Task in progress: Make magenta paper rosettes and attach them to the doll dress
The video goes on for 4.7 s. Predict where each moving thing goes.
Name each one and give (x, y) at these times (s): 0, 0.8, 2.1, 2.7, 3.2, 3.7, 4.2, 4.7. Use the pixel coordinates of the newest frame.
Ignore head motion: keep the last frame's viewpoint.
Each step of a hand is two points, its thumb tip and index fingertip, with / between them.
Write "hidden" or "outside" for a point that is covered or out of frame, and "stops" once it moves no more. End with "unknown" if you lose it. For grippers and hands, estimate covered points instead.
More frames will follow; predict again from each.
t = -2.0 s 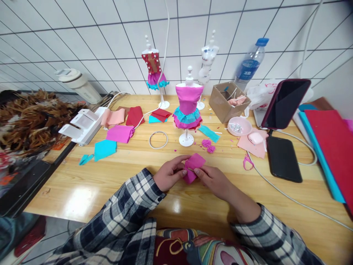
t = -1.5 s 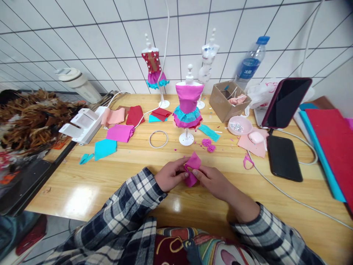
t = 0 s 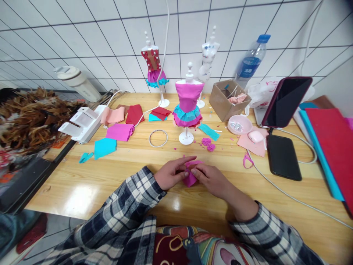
magenta paper piece: (191, 176) (192, 158) stops
small magenta paper offcut: (195, 163) (152, 131) (166, 124) stops
thin white tape roll: (158, 138) (158, 138) (155, 135) (188, 156) (180, 156) (179, 157) (181, 160) (158, 142)
black thread snips: hidden (203, 166) (228, 171) stops
left hand: (191, 174)/(195, 157) (162, 145)/(159, 131) (154, 141)/(153, 143) (188, 170)/(192, 166) (186, 168)/(188, 165) (186, 169)/(188, 165) (181, 165)/(184, 165) (161, 148)/(161, 145)
right hand: (191, 171)/(191, 178) (203, 170)/(199, 168) (191, 167)/(190, 166) (194, 165)/(193, 157) (194, 166)/(193, 164) (194, 166)/(191, 164) (195, 170)/(191, 172) (197, 166)/(198, 168)

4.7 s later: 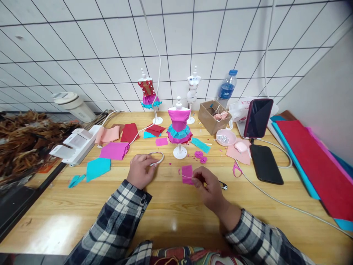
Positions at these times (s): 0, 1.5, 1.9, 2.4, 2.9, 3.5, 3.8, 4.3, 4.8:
short white tape strip: (188, 177) (184, 172) (184, 173) (185, 180) (192, 178) (227, 151) (225, 124) (216, 114) hidden
left hand: (158, 164)/(158, 161) (183, 176)/(186, 182) (184, 181)/(190, 182) (185, 184)/(186, 185) (186, 191)/(189, 194) (184, 192)/(186, 196) (185, 193)/(187, 197) stops
right hand: (193, 180)/(194, 182) (196, 177)/(193, 172) (191, 181)/(187, 178) (189, 182)/(188, 184) (196, 172)/(198, 174) (227, 152)/(232, 151) (228, 125)/(226, 123) (224, 113)/(218, 110) (188, 189)/(181, 185)

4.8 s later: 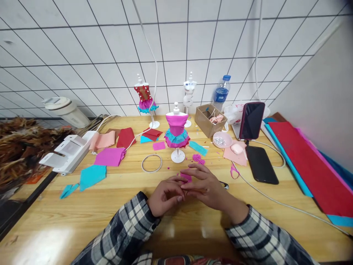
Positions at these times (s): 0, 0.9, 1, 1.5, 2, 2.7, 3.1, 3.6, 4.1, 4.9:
black thread snips: (223, 184) (223, 184) (221, 184) (213, 182) (213, 182) (212, 179) (215, 176) (212, 173) (215, 175) (216, 171)
left hand: (186, 198)/(184, 204) (187, 189)/(184, 200) (184, 187)/(179, 198) (209, 211)/(203, 201) (209, 203)/(204, 195) (205, 201)/(201, 197) (203, 200)/(198, 195) (204, 205)/(201, 200) (206, 204)/(201, 199) (217, 207)/(211, 195)
right hand: (187, 193)/(180, 190) (191, 190)/(186, 189) (200, 184)/(195, 185) (211, 175)/(208, 176) (220, 171)/(215, 171) (217, 183)/(214, 164) (217, 181)/(215, 165) (216, 179)/(211, 178) (225, 174)/(220, 171) (225, 174)/(223, 171)

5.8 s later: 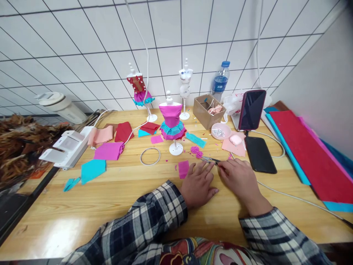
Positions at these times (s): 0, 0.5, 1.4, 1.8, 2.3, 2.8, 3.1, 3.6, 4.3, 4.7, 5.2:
black thread snips: (213, 160) (215, 161) (214, 169) (214, 168) stops
left hand: (219, 191)/(212, 178) (217, 189)/(211, 178) (214, 189)/(211, 185) (212, 189)/(210, 183) (212, 188)/(210, 184) (210, 189)/(207, 184) (191, 186)/(190, 183) (183, 183)/(182, 180) stops
right hand: (221, 167)/(221, 168) (224, 173)/(220, 169) (222, 172)/(218, 169) (223, 171)/(218, 169) (223, 174)/(215, 171) (224, 174)/(217, 172) (223, 175)/(216, 164) (220, 168)/(217, 159) (221, 169)/(215, 165) (221, 169)/(217, 164) (219, 176)/(217, 173)

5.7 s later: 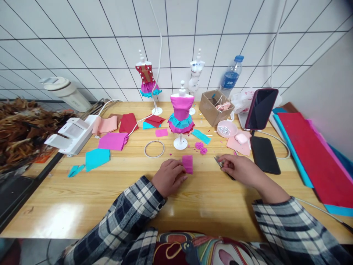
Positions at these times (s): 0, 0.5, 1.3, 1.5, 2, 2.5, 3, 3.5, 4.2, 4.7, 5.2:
left hand: (186, 177)/(187, 173) (187, 177)/(188, 173) (188, 177)/(187, 173) (207, 190)/(204, 182) (217, 186)/(213, 178) (215, 184)/(212, 176) (199, 175)/(204, 173) (186, 172)/(185, 173) (187, 170)/(186, 171) stops
right hand: (225, 168)/(218, 163) (231, 162)/(222, 153) (227, 168)/(214, 156) (231, 171)/(219, 156) (231, 174)/(224, 168) (229, 171)/(229, 167) (228, 172)/(231, 162) (189, 172)/(189, 175) (192, 170)/(193, 173) stops

